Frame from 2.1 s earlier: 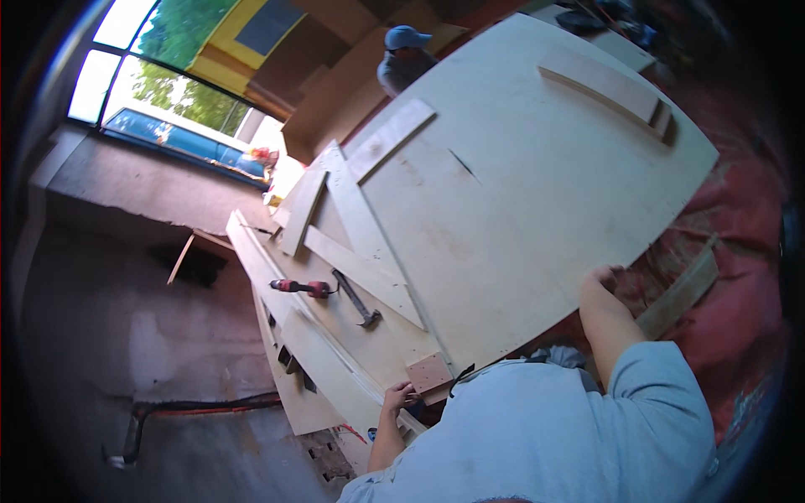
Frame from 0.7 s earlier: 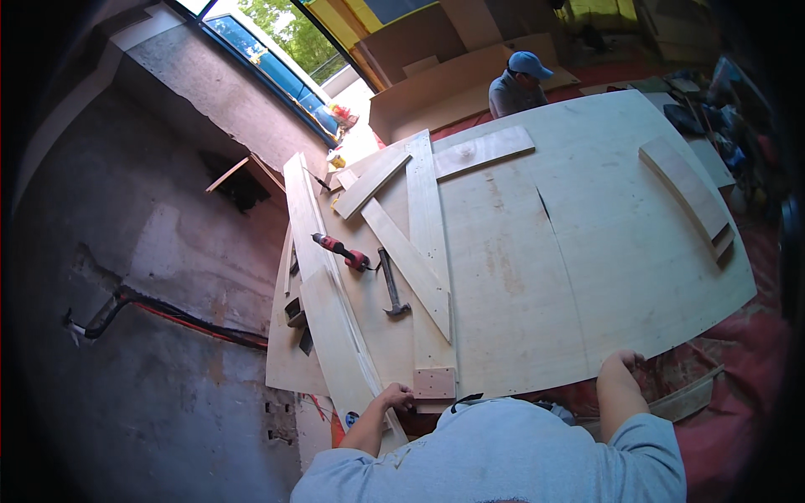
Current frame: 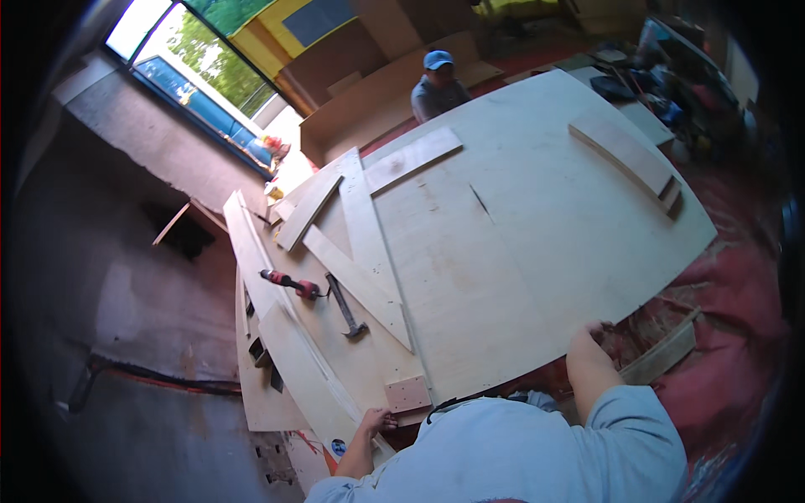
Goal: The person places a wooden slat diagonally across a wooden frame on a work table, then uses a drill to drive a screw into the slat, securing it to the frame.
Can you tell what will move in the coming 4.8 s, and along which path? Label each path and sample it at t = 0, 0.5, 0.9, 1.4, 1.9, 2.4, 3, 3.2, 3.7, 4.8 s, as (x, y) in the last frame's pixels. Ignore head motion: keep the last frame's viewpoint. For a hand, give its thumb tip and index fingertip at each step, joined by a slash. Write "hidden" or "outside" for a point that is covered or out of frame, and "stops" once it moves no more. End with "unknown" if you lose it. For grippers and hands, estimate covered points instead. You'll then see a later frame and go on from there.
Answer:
left hand: (391, 409)/(393, 414) (391, 409)/(391, 414) (390, 409)/(390, 414) (394, 407)/(395, 412) (394, 411)/(396, 416) (393, 402)/(390, 407) (478, 308)/(464, 293) (417, 291)/(414, 300) (440, 362)/(447, 375) (391, 383)/(385, 395)
right hand: (594, 357)/(604, 355) (595, 334)/(595, 343) (607, 330)/(604, 338) (609, 327)/(604, 336) (606, 350)/(612, 350) (614, 324)/(609, 336) (495, 289)/(499, 284) (526, 254)/(533, 254) (542, 303)/(546, 314) (569, 280)/(583, 266)

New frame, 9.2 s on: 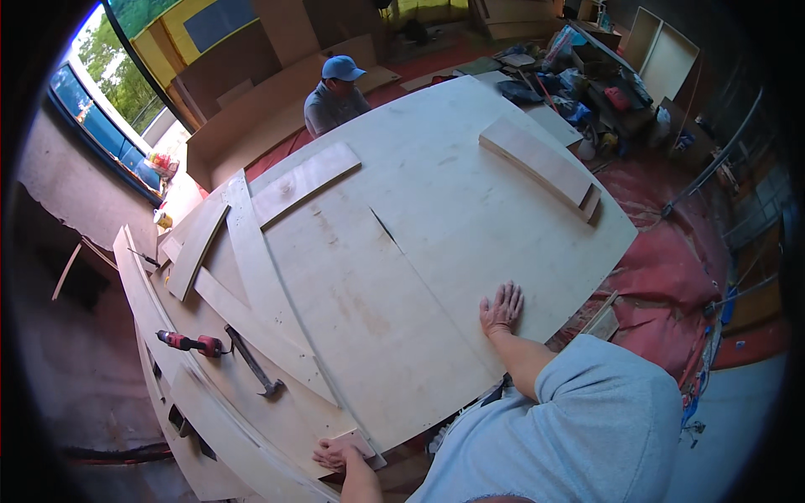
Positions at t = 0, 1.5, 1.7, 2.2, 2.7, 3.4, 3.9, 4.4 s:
left hand: (326, 447)/(322, 448) (319, 446)/(311, 453) (323, 449)/(315, 456) (324, 445)/(324, 451) (322, 443)/(319, 451) (313, 441)/(316, 448) (316, 445)/(309, 459) (325, 433)/(324, 445)
right hand: (486, 299)/(504, 284) (484, 300)/(503, 284) (484, 300)/(502, 284) (487, 299)/(505, 283) (486, 298)/(504, 282) (557, 233)/(556, 244) (521, 366)/(523, 369) (525, 130)/(523, 141)

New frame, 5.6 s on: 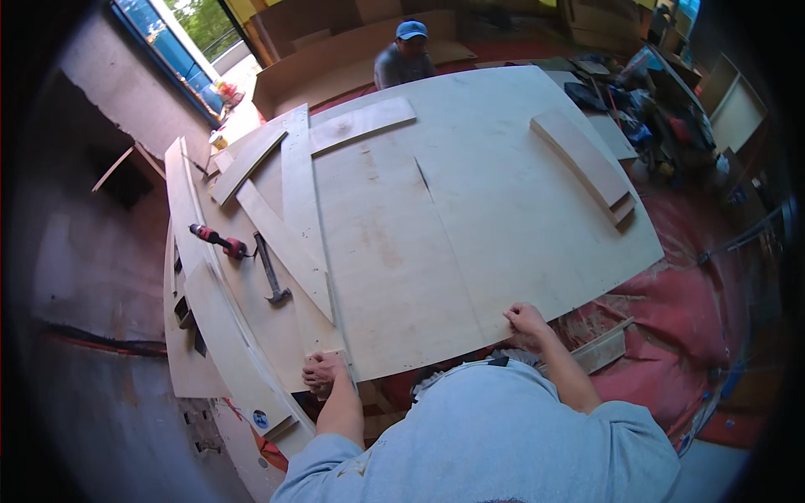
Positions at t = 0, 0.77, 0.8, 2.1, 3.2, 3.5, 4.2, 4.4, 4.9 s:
left hand: (314, 356)/(307, 368) (314, 351)/(309, 366) (314, 351)/(309, 366) (317, 357)/(310, 369) (316, 354)/(308, 366) (314, 355)/(304, 367) (313, 351)/(305, 365) (309, 355)/(300, 366) (366, 268)/(389, 267)
right hand: (505, 314)/(509, 317) (510, 289)/(510, 306) (510, 289)/(510, 305) (514, 285)/(512, 306) (513, 285)/(512, 305) (509, 283)/(508, 304) (507, 286)/(505, 306) (504, 285)/(502, 306) (480, 236)/(477, 220)

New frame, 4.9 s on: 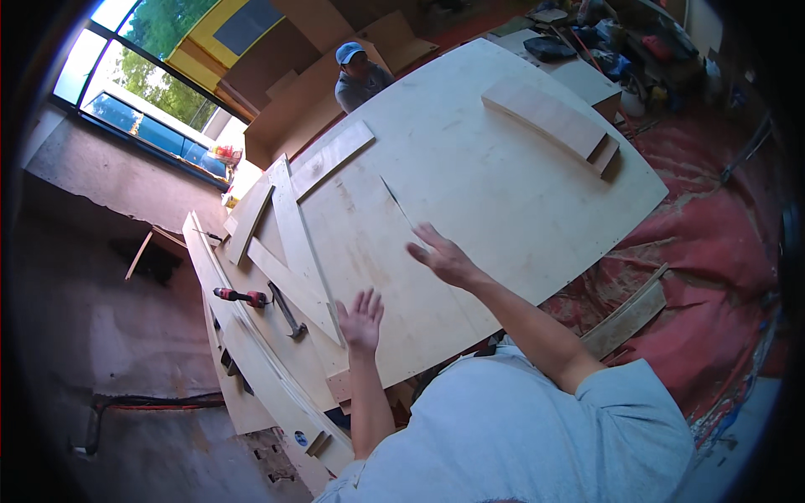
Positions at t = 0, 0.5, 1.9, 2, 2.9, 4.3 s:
left hand: (337, 301)/(363, 292) (380, 236)/(386, 200) (415, 216)/(416, 176) (415, 216)/(419, 183) (423, 238)/(424, 206) (430, 267)/(425, 233)
right hand: (410, 249)/(416, 230) (395, 238)/(383, 191) (432, 204)/(423, 165) (431, 204)/(424, 173) (444, 225)/(429, 203) (444, 251)/(428, 228)

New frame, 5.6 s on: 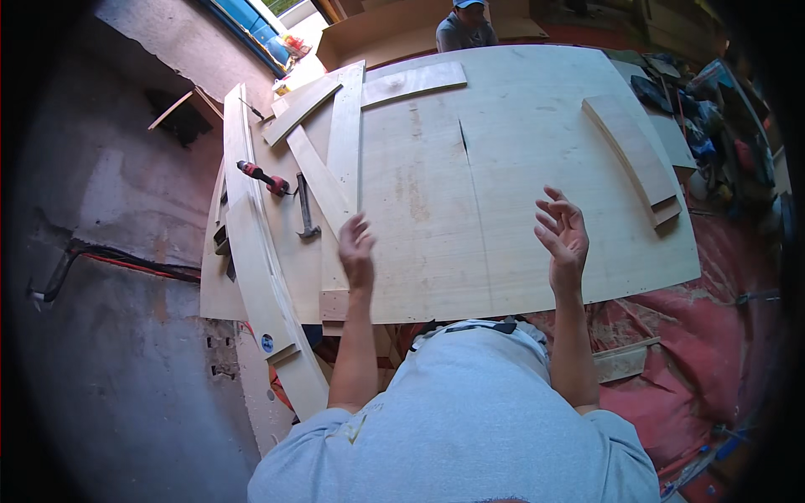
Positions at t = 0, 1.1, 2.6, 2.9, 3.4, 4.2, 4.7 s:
left hand: (371, 237)/(361, 216) (454, 290)/(448, 213) (324, 263)/(311, 193) (352, 237)/(342, 222) (397, 240)/(392, 190) (399, 261)/(390, 187) (395, 272)/(395, 201)
right hand: (541, 229)/(551, 203) (462, 291)/(458, 212) (436, 287)/(468, 202) (434, 246)/(443, 232) (428, 233)/(425, 179) (397, 262)/(391, 187) (395, 273)/(394, 202)

